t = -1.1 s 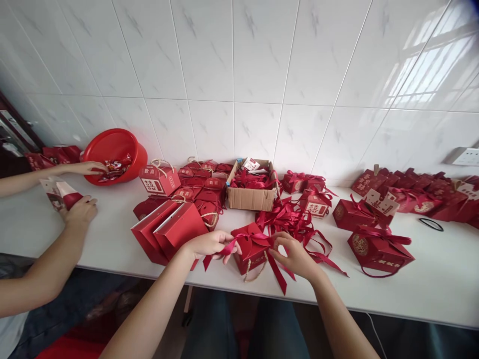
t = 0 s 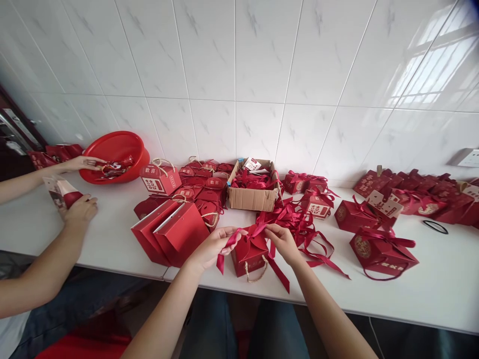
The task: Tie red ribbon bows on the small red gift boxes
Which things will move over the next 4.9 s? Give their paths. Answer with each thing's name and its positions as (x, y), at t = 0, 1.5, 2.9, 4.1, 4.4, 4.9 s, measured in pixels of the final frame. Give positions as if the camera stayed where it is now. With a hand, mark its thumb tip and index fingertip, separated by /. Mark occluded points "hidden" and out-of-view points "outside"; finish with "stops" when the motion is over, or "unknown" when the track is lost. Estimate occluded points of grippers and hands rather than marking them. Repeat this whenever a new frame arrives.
small red gift box with rope handles: (249, 250) (253, 261) (250, 256) (248, 256) (253, 257) (251, 258)
red satin ribbon: (251, 234) (252, 241) (251, 243) (244, 240) (256, 240) (254, 242)
left hand: (241, 239)/(249, 235) (247, 241)/(252, 244) (228, 245)/(230, 237) (221, 242)/(220, 240) (246, 244)/(249, 237) (246, 243)/(252, 236)
right hand: (266, 230)/(259, 227) (253, 247)/(255, 252) (269, 244)/(267, 233) (253, 248)/(249, 247) (269, 248)/(259, 237) (267, 258)/(255, 260)

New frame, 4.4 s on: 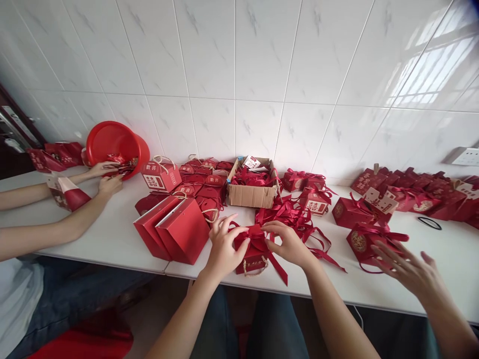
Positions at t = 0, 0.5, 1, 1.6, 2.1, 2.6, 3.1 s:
small red gift box with rope handles: (251, 250) (250, 251) (250, 250) (249, 246) (272, 258) (290, 260) (386, 244)
red satin ribbon: (254, 234) (253, 236) (251, 236) (247, 238) (264, 268) (282, 271) (392, 235)
left hand: (245, 239)/(248, 232) (245, 238)/(251, 231) (238, 240)/(243, 240) (231, 255)/(223, 235) (234, 258)/(235, 248) (233, 258)/(237, 247) (232, 256)/(239, 250)
right hand: (267, 242)/(257, 232) (265, 251)/(253, 254) (257, 238)/(254, 232) (242, 267)/(271, 241) (256, 285)/(307, 275) (275, 279)/(327, 282) (359, 240)/(423, 257)

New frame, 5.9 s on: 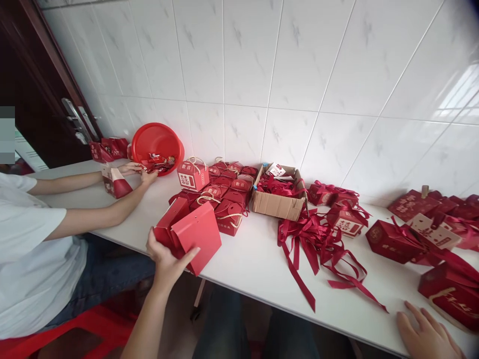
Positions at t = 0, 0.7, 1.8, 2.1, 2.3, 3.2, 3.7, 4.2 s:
small red gift box with white label and rope handles: (193, 177) (193, 177) (258, 188) (274, 249) (262, 246) (263, 249) (263, 250) (267, 248)
red satin ribbon: (301, 283) (301, 283) (301, 283) (301, 283) (301, 283) (304, 276) (328, 275) (364, 274)
large open red gift box: (189, 235) (195, 226) stops
left hand: (201, 251)/(154, 231) (190, 260)/(173, 253) (182, 270)/(178, 271) (198, 265)/(185, 269) (244, 264)/(239, 253) (249, 214)/(248, 216) (245, 246)/(251, 231) (267, 258)/(264, 257)

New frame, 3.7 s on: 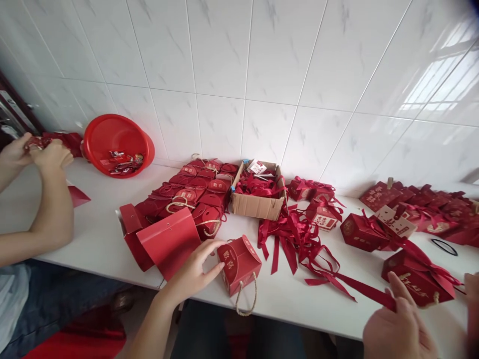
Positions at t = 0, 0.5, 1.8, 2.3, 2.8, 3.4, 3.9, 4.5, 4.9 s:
small red gift box with white label and rope handles: (239, 263) (245, 261) (244, 259) (244, 258) (244, 261) (247, 263) (251, 266) (248, 270) (247, 281)
red satin ribbon: (305, 283) (338, 285) (322, 285) (322, 284) (322, 286) (323, 286) (319, 288) (281, 284) (315, 280)
left hand: (220, 262)/(227, 244) (244, 273)/(241, 271) (251, 271)/(254, 257) (250, 274)/(254, 260) (251, 275)/(256, 260) (250, 272)/(259, 263) (252, 260)/(261, 258) (234, 257)/(236, 254) (228, 260)/(226, 252)

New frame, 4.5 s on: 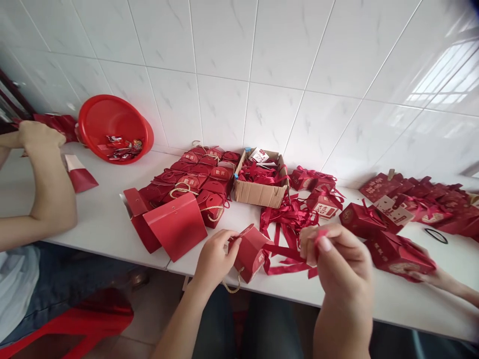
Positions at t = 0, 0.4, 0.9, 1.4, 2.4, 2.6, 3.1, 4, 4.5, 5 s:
small red gift box with white label and rope handles: (251, 252) (251, 262) (254, 264) (256, 260) stops
red satin ribbon: (288, 261) (316, 261) (318, 263) (285, 266) (288, 261) (287, 261) (291, 241) (294, 223) (292, 209) (281, 219)
left hand: (238, 240)/(240, 238) (232, 243)/(229, 236) (236, 246)/(232, 237) (226, 245)/(224, 255) (225, 259)/(224, 276) (236, 256)/(240, 270) (236, 216)/(241, 212) (265, 194)/(273, 186) (279, 206)/(288, 200) (281, 214)/(297, 210)
right hand: (311, 235)/(307, 239) (248, 231)/(255, 242) (246, 234)/(251, 246) (282, 235)/(279, 239) (278, 276)/(272, 270) (278, 275)/(273, 262) (308, 240)/(302, 227) (301, 205)/(285, 209) (292, 208)/(281, 212) (287, 212)/(275, 235)

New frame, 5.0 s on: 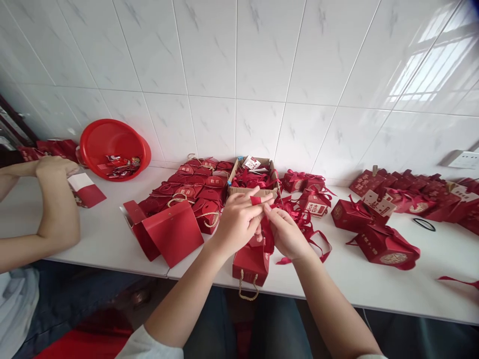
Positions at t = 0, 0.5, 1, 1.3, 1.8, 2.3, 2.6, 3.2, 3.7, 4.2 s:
red satin ribbon: (263, 214) (264, 233) (261, 218) (256, 217) (253, 233) (255, 250) (256, 249) (255, 250) (258, 252) (258, 255)
left hand: (264, 211)/(278, 206) (257, 244)/(275, 217) (236, 227)/(243, 226) (254, 205)/(262, 214) (227, 218)/(228, 222) (216, 249)/(210, 234) (242, 253)/(237, 237) (248, 256)/(241, 236) (252, 250)/(245, 237) (247, 250)/(242, 247)
right hand: (267, 207)/(259, 229) (264, 204)/(253, 209) (267, 211)/(268, 224) (265, 222)/(257, 224) (295, 237)/(286, 247) (314, 254)/(325, 251) (281, 258)/(280, 246) (269, 255)/(271, 250) (260, 265)/(264, 248) (272, 257)/(274, 260)

